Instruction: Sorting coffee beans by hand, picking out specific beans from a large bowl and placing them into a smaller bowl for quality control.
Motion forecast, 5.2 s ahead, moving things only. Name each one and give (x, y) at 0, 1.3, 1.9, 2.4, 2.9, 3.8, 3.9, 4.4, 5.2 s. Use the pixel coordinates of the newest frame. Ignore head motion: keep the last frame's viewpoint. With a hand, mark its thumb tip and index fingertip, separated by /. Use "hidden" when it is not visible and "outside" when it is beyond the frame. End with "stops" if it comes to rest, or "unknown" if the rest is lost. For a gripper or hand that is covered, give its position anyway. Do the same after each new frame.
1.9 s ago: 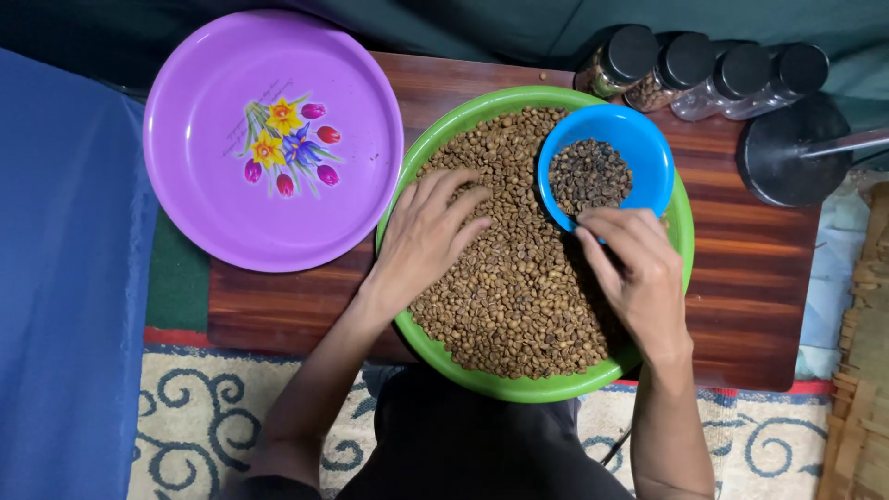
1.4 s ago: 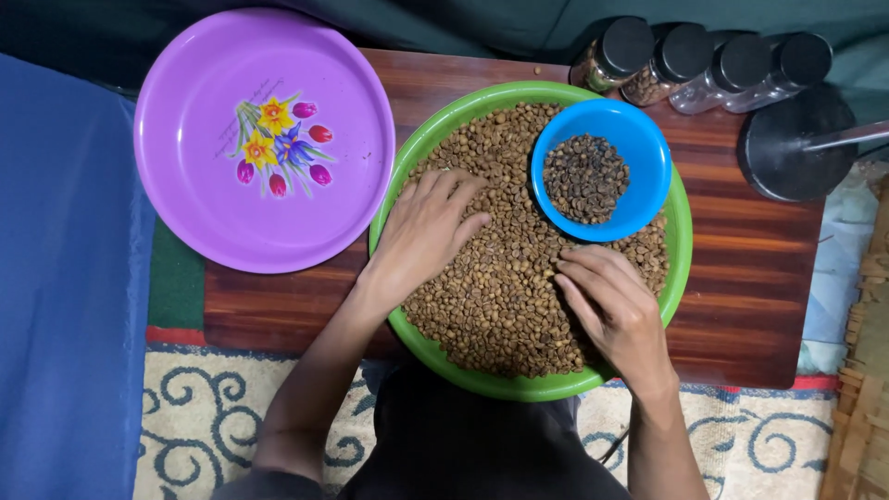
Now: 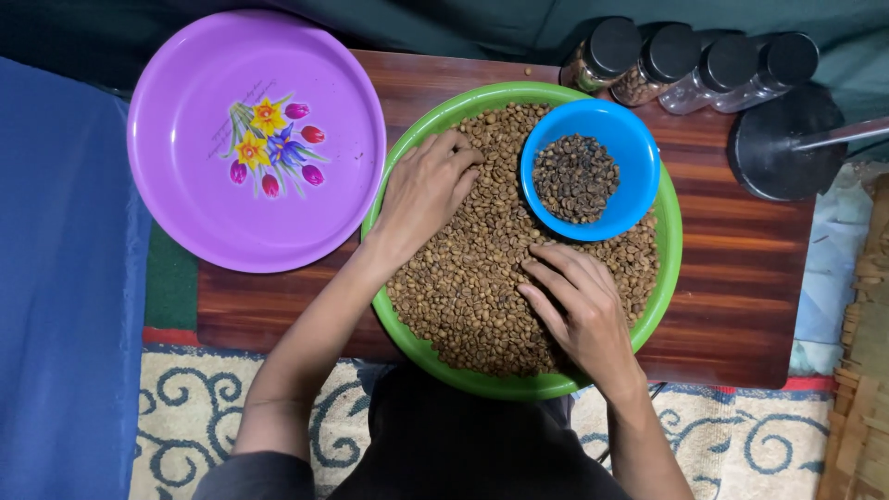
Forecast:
coffee bean: hidden (502, 243) (528, 223) (557, 189) hidden hidden hidden hidden hidden
left hand: (472, 173)/(477, 165) (488, 246)/(495, 237) (475, 234)/(484, 228) (454, 150)/(455, 140) (460, 144)/(460, 138) (479, 262)/(489, 249) (480, 266)/(488, 255) (442, 252)/(444, 236) (436, 222)/(441, 213)
right hand: (519, 288)/(522, 264) (510, 266)/(511, 246) (534, 227)/(535, 218) (557, 195)/(563, 184) (558, 205)/(561, 196) (517, 246)/(517, 240) (515, 247)/(515, 242) (498, 242)/(480, 221) (529, 229)/(524, 210)

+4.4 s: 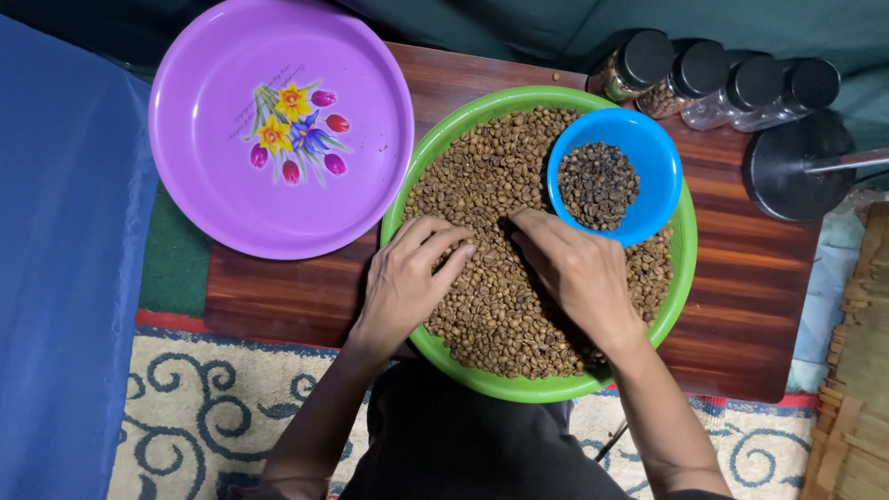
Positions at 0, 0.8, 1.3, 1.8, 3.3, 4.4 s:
coffee bean: hidden (553, 217) (595, 192) hidden hidden hidden
left hand: (471, 248)/(472, 233) (465, 218)/(469, 210) (473, 213)/(476, 210) (481, 214)/(489, 208) (468, 240)/(469, 230) (473, 237)/(477, 226)
right hand: (529, 242)/(511, 220) (559, 230)/(557, 211) (603, 204)/(597, 189) (587, 207)/(590, 193) (599, 205)/(603, 194) (530, 249)/(525, 238)

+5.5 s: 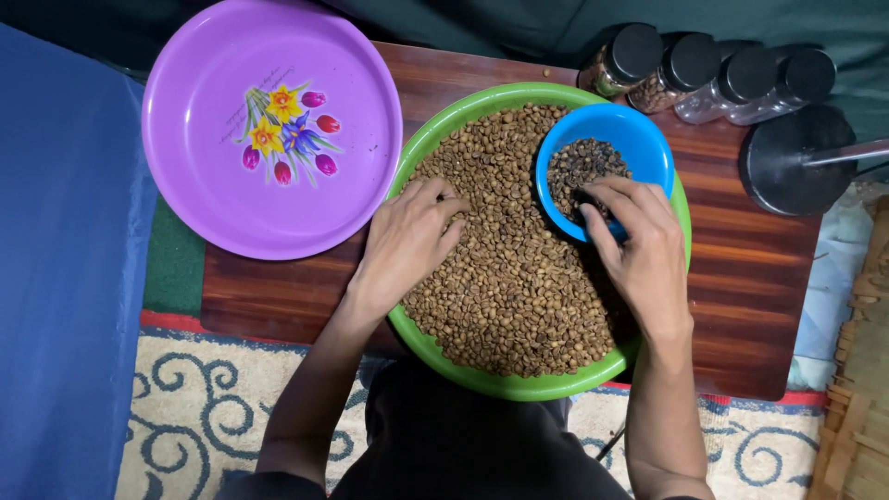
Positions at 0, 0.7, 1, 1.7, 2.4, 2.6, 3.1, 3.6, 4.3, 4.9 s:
coffee bean: hidden (468, 210) (494, 248) (584, 201) hidden hidden hidden hidden hidden hidden
left hand: (461, 221)/(465, 211) (459, 214)/(469, 209) (486, 251)/(500, 242) (441, 218)/(451, 206) (474, 210)/(478, 201) (491, 238)/(496, 211) (480, 267)/(487, 249) (426, 236)/(418, 202) (421, 216)/(427, 204) (429, 220)/(432, 213)
right hand: (582, 206)/(584, 187) (546, 233)/(543, 220) (500, 263)/(495, 252) (590, 208)/(583, 200) (571, 222)/(569, 216) (531, 241)/(530, 225) (510, 267)/(517, 250) (575, 199)/(580, 196) (521, 255)/(520, 247) (526, 278)/(522, 270)

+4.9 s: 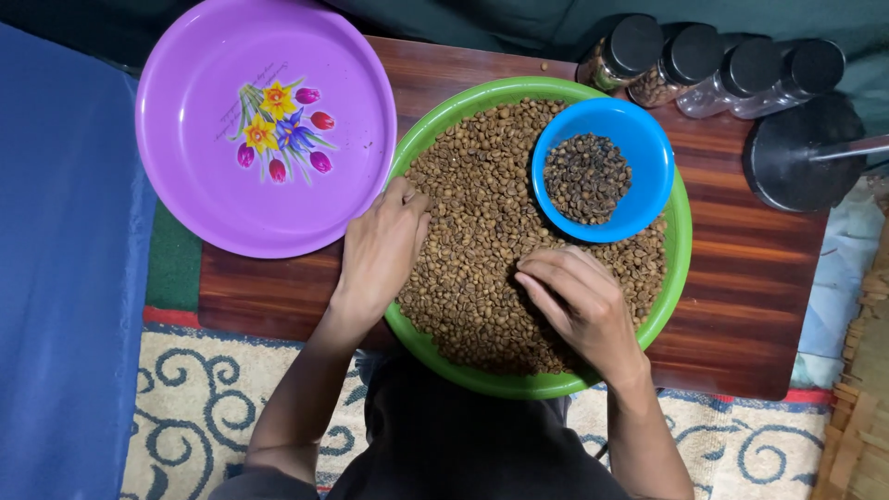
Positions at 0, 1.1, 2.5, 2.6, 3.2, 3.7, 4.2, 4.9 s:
coffee bean: hidden hidden hidden hidden hidden (494, 227) (495, 247) (583, 202)
left hand: (423, 218)/(426, 210) (476, 255)/(481, 241) (494, 235)/(491, 224) (495, 237)/(494, 226) (498, 239)/(498, 227) (486, 232)/(490, 224) (489, 251)/(498, 245) (504, 280)/(501, 249)
right hand: (519, 277)/(515, 269) (502, 290)/(505, 282) (551, 248)/(552, 240) (539, 258)/(537, 249) (527, 245)/(519, 224) (517, 241)/(513, 226) (502, 257)/(492, 245) (582, 213)/(587, 193)

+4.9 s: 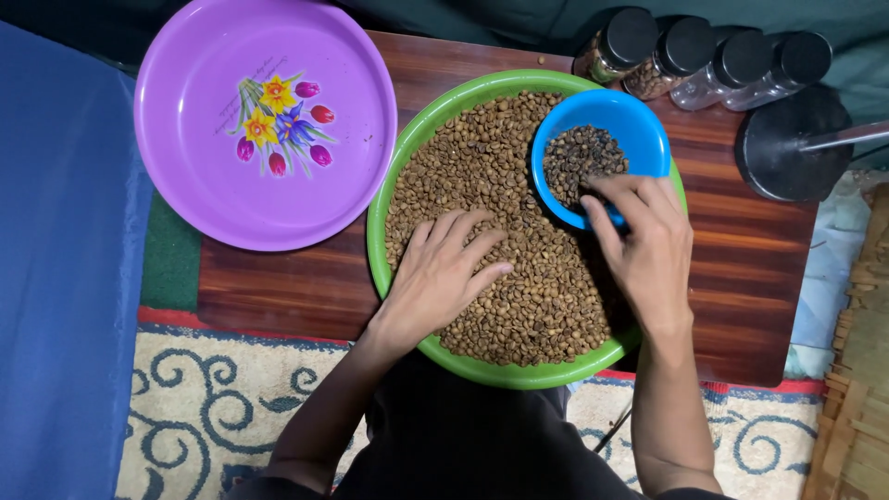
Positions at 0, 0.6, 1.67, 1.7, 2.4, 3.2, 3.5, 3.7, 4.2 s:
left hand: (507, 268)/(503, 238) (471, 253)/(469, 233) (492, 231)/(488, 193) (495, 231)/(491, 193) (521, 221)/(522, 208) (507, 222)/(510, 218) (504, 232)/(507, 222) (506, 228)/(510, 214) (530, 236)/(531, 220)
right hand: (583, 201)/(587, 181) (529, 238)/(529, 226) (589, 206)/(587, 194) (593, 203)/(593, 191) (570, 229)/(577, 216) (545, 249)/(542, 241) (538, 241)/(535, 240) (537, 244)/(538, 238) (547, 248)/(550, 239)

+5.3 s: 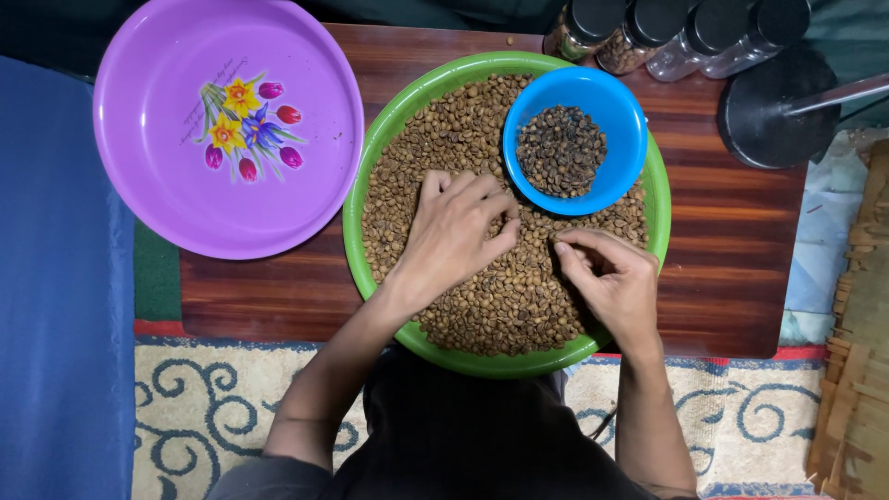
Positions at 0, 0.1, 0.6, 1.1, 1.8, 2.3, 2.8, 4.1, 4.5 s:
coffee bean: hidden hidden (509, 245) (519, 248) (584, 178) hidden hidden hidden hidden
left hand: (516, 225)/(506, 222) (511, 230)/(502, 229) (506, 251)/(506, 247) (514, 250)/(519, 242) (528, 249)/(537, 245) (541, 240)/(541, 236) (534, 240)/(533, 223) (469, 281)/(476, 271) (461, 290)/(469, 278)
right hand: (559, 244)/(557, 240) (554, 246)/(556, 240) (538, 255)/(546, 230) (523, 254)/(522, 246) (589, 183)/(587, 176) (576, 237)/(574, 228) (536, 234)/(533, 229) (493, 297)/(495, 282) (486, 304)/(483, 292)

